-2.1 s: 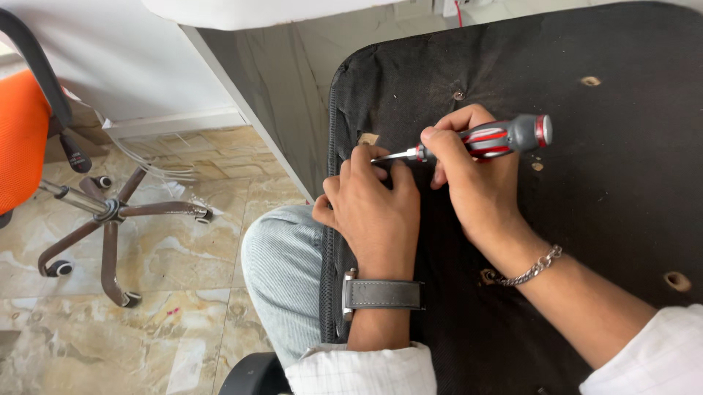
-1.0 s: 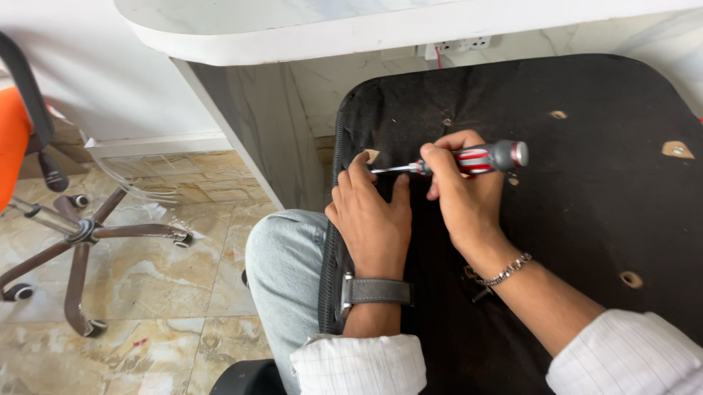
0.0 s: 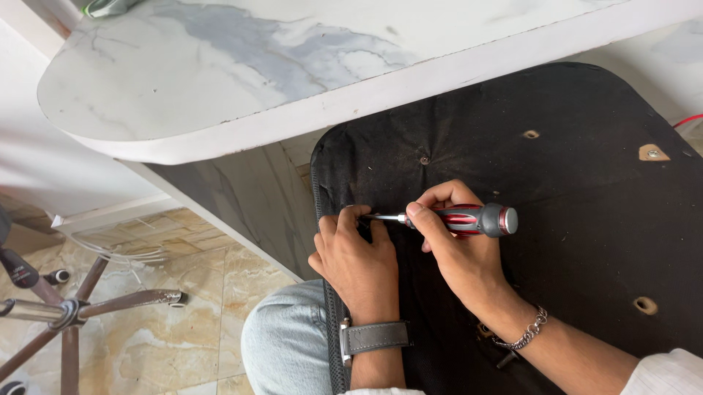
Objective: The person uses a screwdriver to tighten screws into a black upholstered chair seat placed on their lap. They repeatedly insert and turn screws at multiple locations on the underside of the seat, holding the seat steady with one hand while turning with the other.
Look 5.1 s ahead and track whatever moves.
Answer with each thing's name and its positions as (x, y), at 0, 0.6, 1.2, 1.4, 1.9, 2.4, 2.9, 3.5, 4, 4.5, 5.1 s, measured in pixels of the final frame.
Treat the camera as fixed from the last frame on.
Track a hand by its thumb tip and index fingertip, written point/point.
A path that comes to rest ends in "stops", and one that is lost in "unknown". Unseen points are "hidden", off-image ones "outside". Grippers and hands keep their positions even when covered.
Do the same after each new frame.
red and grey screwdriver: (453, 219) (458, 233) (480, 232) (480, 236) (699, 174) (696, 157) (666, 204) (673, 209) (570, 220) (505, 242) (507, 230)
black upholstered chair seat: (511, 258) (511, 258) (511, 258) (511, 258) (532, 267) (526, 253) (490, 305) (470, 290) (504, 316) (520, 357) (530, 360)
black bolt: (365, 222) (372, 240) (398, 251) (401, 264) (398, 313) outside stops
left hand: (374, 224)/(364, 213) (380, 230)/(373, 220) (396, 219)/(394, 209) (399, 222)/(388, 206) (389, 234)/(360, 214) (351, 234)/(329, 258) (281, 295)/(252, 315) (412, 216)/(370, 192) (381, 155)/(342, 130) (344, 182)/(335, 166) (392, 175)/(360, 152)
right hand: (411, 208)/(417, 210) (418, 220)/(424, 224) (439, 219)/(449, 224) (438, 224)/(450, 226) (641, 199)/(680, 201) (670, 175)/(696, 150) (646, 227)/(657, 191) (642, 224)/(649, 213) (542, 264)/(553, 257) (461, 262)/(483, 268) (495, 204)/(478, 202)

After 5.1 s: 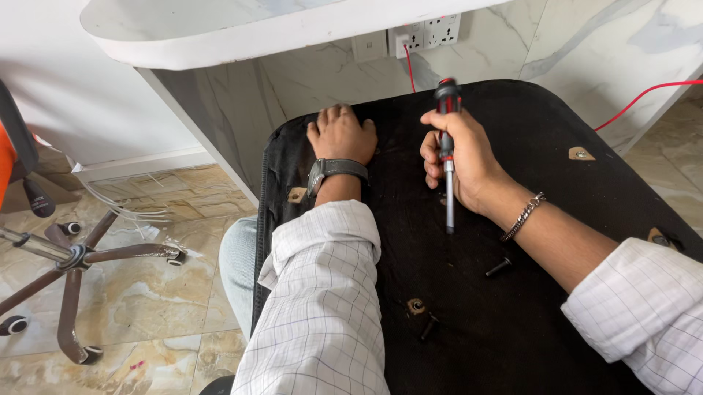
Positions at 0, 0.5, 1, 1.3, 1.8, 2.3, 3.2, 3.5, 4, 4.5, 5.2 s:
red and grey screwdriver: (447, 140) (452, 129) (449, 115) (407, 144) (373, 125) (363, 142) (369, 145) (368, 148) (369, 127) (400, 99) (395, 101)
black upholstered chair seat: (467, 252) (452, 244) stops
left hand: (367, 120)/(340, 103) (364, 113)/(330, 95) (361, 108)/(325, 91) (353, 106)/(317, 92) (364, 89)/(367, 108) (341, 108)/(354, 122) (354, 105)/(365, 127) (348, 106)/(359, 128) (361, 94)/(360, 107) (395, 122)/(399, 129) (411, 125)/(400, 128)
right hand: (435, 115)/(427, 121) (463, 89)/(457, 110) (425, 122)/(435, 123) (397, 154)/(410, 145) (415, 113)/(420, 99) (414, 107)/(422, 85) (416, 110)/(426, 88) (411, 117)/(428, 103) (397, 187)/(419, 197) (409, 169)/(413, 176) (406, 160)/(401, 161)

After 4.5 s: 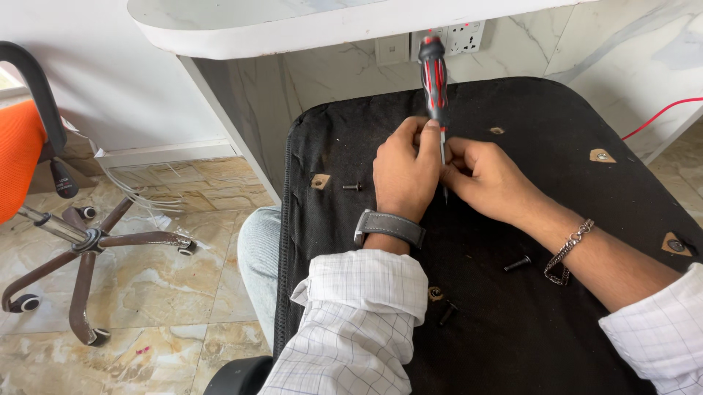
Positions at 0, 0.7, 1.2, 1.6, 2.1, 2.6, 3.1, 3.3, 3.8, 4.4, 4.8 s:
red and grey screwdriver: (437, 101) (432, 103) (434, 106) (433, 108) (440, 100) (439, 95) (458, 138) (475, 139) (487, 119) (466, 102) (462, 108)
left hand: (432, 123)/(433, 131) (449, 126)/(435, 130) (452, 121)/(438, 130) (449, 121)/(439, 130) (450, 123)/(434, 109) (453, 122)/(432, 107) (439, 154)/(436, 148) (447, 165)/(444, 152) (403, 159)/(383, 139) (411, 145)/(406, 138) (412, 145)/(409, 137)
right hand: (439, 171)/(443, 178) (437, 162)/(431, 163) (441, 154)/(431, 155) (445, 147)/(439, 164) (445, 147)/(435, 151) (447, 148)/(436, 146) (451, 165)/(454, 181) (474, 118)/(473, 146) (474, 114)/(486, 115) (451, 98)/(469, 103) (449, 98)/(470, 104)

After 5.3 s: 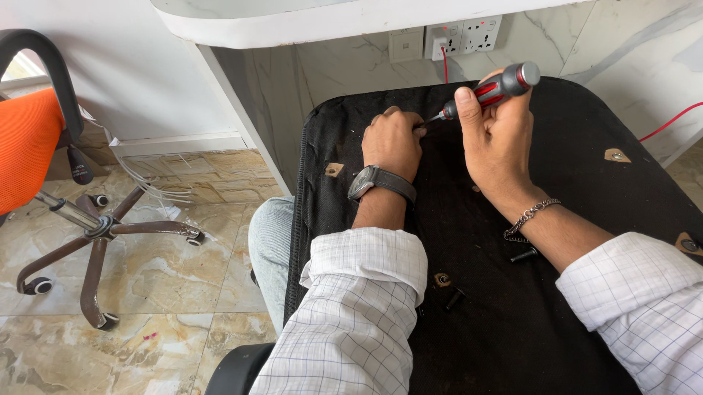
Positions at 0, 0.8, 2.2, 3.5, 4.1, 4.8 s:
red and grey screwdriver: (475, 99) (475, 93) (456, 75) (454, 66) (445, 67) (457, 67)
left hand: (422, 130)/(420, 124) (428, 135)/(423, 127) (427, 129)/(417, 131) (429, 117)/(424, 123) stops
right hand: (460, 92)/(484, 93) (462, 93)/(492, 72) (442, 66)/(470, 60) (444, 75)/(473, 53) (445, 88)/(458, 53) (432, 82)/(454, 69)

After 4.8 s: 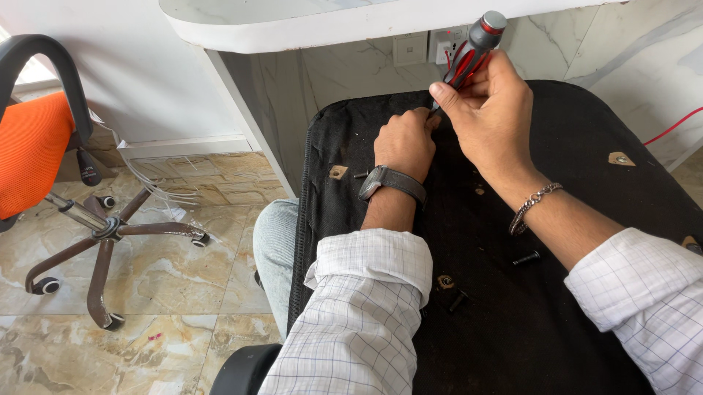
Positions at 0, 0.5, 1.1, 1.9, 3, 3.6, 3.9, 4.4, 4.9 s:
right hand: (435, 84)/(458, 72) (434, 87)/(451, 72) (427, 98)/(441, 73) (426, 92)/(448, 75) (440, 100)/(446, 71) (429, 95)/(449, 79) (441, 97)/(453, 67) (435, 86)/(456, 58) (436, 95)/(450, 65)

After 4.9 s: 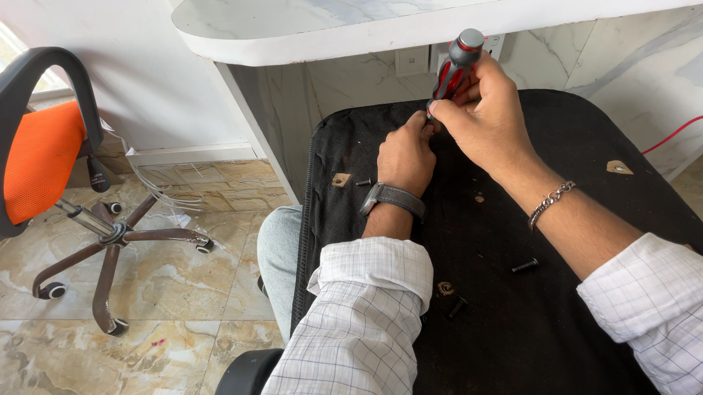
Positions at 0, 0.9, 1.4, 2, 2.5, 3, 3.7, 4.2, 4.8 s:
right hand: (435, 105)/(448, 76) (440, 98)/(449, 72) (428, 93)/(458, 70) (432, 90)/(461, 71) (426, 96)/(450, 72) (431, 106)/(446, 87) (430, 95)/(445, 80) (429, 94)/(448, 81) (428, 105)/(442, 86)

